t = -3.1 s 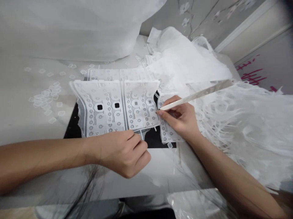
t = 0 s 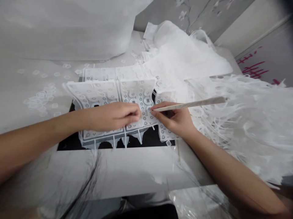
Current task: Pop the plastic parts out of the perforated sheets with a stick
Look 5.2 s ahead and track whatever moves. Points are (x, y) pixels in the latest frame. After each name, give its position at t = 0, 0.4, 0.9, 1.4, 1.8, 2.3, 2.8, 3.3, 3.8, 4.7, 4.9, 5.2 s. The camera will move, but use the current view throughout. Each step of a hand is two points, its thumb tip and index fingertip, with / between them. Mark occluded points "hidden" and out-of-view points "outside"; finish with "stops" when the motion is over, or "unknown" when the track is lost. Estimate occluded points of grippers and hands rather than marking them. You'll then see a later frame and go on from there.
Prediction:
long white stick: (189, 105) (188, 105) (186, 103) (186, 104) (185, 104) (185, 104) (185, 105) (185, 111) (185, 132) (207, 119) (193, 113) (160, 106)
translucent perforated plastic sheet: (116, 110) (117, 110) (118, 110) (118, 112) (117, 110) (118, 110) (117, 109) (116, 108) (116, 110) (123, 129) (122, 131) (123, 129)
left hand: (137, 118)/(135, 124) (137, 123)/(137, 125) (130, 122)/(134, 130) (130, 122)/(134, 129) (125, 126)/(129, 131) (130, 127)/(131, 129) (126, 121)/(131, 122) (126, 113)/(127, 114) (129, 109)/(128, 113) (146, 177)/(141, 175) (145, 154)/(139, 152) (133, 136)/(132, 136)
right hand: (152, 112)/(151, 111) (151, 112)/(151, 111) (152, 112)/(151, 110) (151, 112)/(151, 110) (151, 112)/(151, 111) (151, 112)/(151, 111) (151, 112)/(150, 111) (151, 114)/(151, 113) (155, 117)/(152, 118) (166, 105)/(166, 101) (154, 104)/(153, 102) (132, 113)/(132, 114)

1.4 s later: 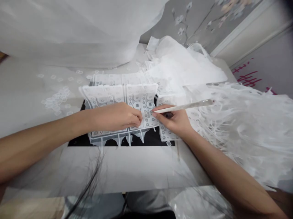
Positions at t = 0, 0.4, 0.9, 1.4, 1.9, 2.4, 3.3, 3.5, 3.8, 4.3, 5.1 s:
long white stick: (184, 106) (183, 106) (183, 106) (183, 107) (184, 113) (184, 132) (202, 118) (189, 113) (161, 108) (161, 104) (160, 129)
translucent perforated plastic sheet: (123, 113) (122, 111) (122, 111) (121, 110) (121, 110) (121, 111) (127, 129) (126, 130) (127, 128) stops
left hand: (134, 122)/(137, 129) (129, 125)/(133, 131) (134, 126)/(134, 129) (130, 121)/(134, 123) (130, 114)/(131, 115) (133, 110)/(132, 114) (148, 173)/(144, 170) (147, 150)/(142, 149) (136, 135)/(136, 135) (138, 136)/(137, 135) (137, 136)/(138, 135)
right hand: (153, 113)/(153, 112) (153, 113)/(152, 113) (153, 113)/(152, 113) (152, 114)/(152, 113) (153, 115)/(153, 115) (156, 118)/(153, 119) (167, 107)/(167, 104) (155, 106)/(155, 104) (136, 114)/(136, 114) (136, 115)/(136, 116) (140, 114)/(132, 115)

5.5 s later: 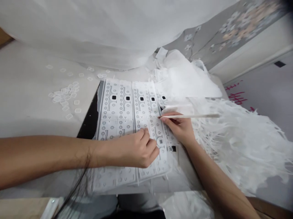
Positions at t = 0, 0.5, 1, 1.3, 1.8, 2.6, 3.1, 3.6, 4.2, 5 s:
long white stick: (189, 116) (185, 116) (177, 140) (174, 138) (207, 119) (197, 156) (192, 156) (196, 170) (204, 169) (163, 77)
translucent perforated plastic sheet: (135, 131) (135, 131) (135, 131) (135, 131) (135, 131) (133, 132) (127, 127) (107, 131) (104, 142) (105, 142)
translucent perforated plastic sheet: (170, 124) (170, 124) (170, 124) (170, 124) (170, 124) (170, 124) (166, 124) (161, 136) (161, 145) (158, 142)
left hand: (150, 144)/(148, 144) (150, 141)/(148, 142) (151, 140)/(149, 141) (151, 140)/(148, 142) (164, 175)/(162, 164) (135, 160)/(138, 134) (107, 122)/(102, 113) (79, 126)/(76, 99) (89, 180)/(109, 170) (139, 82)/(137, 88)
right hand: (162, 117)/(161, 116) (159, 119)/(158, 118) (160, 124)/(155, 124) (161, 121)/(154, 123) (179, 124)/(174, 124) (181, 145)/(174, 136) (174, 147)/(166, 138) (171, 166)/(160, 161) (181, 177)/(171, 169) (149, 82)/(147, 87)

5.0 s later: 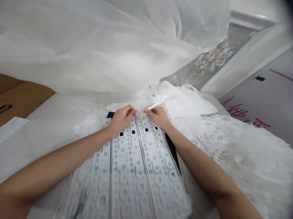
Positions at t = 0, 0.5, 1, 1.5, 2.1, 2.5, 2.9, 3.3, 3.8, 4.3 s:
long white stick: (157, 104) (180, 131) (178, 135) (178, 147) (184, 179) (180, 184) (179, 157) (189, 138) (187, 139) (190, 166)
translucent perforated plastic sheet: (159, 164) (158, 161) (158, 156) (158, 156) (158, 156) (158, 156) (158, 158) (159, 160) stops
left hand: (138, 111)/(137, 115) (141, 118)/(139, 119) (144, 125)/(143, 124) (144, 129)/(144, 129) (145, 130)/(141, 131) (147, 135)/(144, 133) (148, 147)/(145, 138) (146, 150)/(148, 138) (146, 149)/(148, 137) (146, 161)/(155, 151)
right hand: (146, 110)/(146, 113) (155, 135)/(155, 135) (157, 143)/(155, 144) (154, 152)/(152, 152) (154, 157)/(147, 156) (154, 156)/(146, 154) (155, 147)/(151, 146) (167, 147)/(165, 145) (165, 148)/(164, 145) (166, 154)/(161, 150)

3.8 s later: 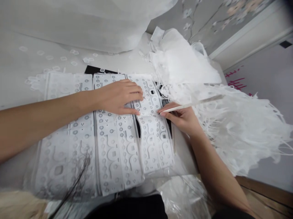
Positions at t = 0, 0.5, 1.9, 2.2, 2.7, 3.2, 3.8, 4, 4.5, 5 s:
long white stick: (190, 105) (186, 132) (191, 113) (181, 135) (185, 123) (190, 145) (189, 149) (183, 187) (182, 172) (184, 166)
left hand: (139, 114)/(142, 103) (138, 127)/(150, 117) (136, 135)/(149, 123) (135, 136)/(150, 123) (134, 138)/(149, 123) (140, 138)/(149, 121) (144, 144)/(149, 120) (145, 145)/(149, 120) (148, 143)/(149, 124) (152, 150)/(149, 124)
right hand: (162, 114)/(159, 112) (161, 120)/(156, 116) (162, 115)/(159, 113) (161, 120)/(155, 117) (165, 110)/(160, 107) (158, 145)/(154, 144) (157, 145)/(152, 144) (157, 149)/(149, 147) (159, 144)/(151, 141) (159, 148)/(151, 147)

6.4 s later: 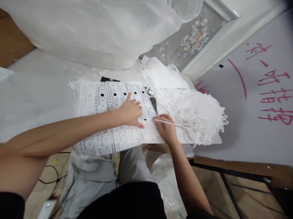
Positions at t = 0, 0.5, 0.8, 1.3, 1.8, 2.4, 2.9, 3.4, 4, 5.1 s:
long white stick: (173, 124) (191, 122) (171, 125) (166, 125) (166, 128) (166, 144) (167, 134) (178, 126) (177, 127) (175, 133)
left hand: (145, 127)/(141, 111) (145, 125)/(142, 107) (143, 117)/(142, 99) (142, 116)/(142, 98) (141, 116)/(142, 98) (146, 127)/(149, 103) (145, 127)/(149, 106) (143, 130)/(154, 127) (144, 129)/(153, 131) (143, 128)/(154, 131)
right hand: (156, 121)/(154, 119) (174, 114)/(172, 111) (152, 128)/(150, 127) (149, 130)/(146, 129) (149, 131)/(146, 131) (151, 133)/(145, 130) (153, 127)/(148, 125) (161, 128)/(159, 127) (159, 129)/(157, 128) (160, 126)/(157, 124)

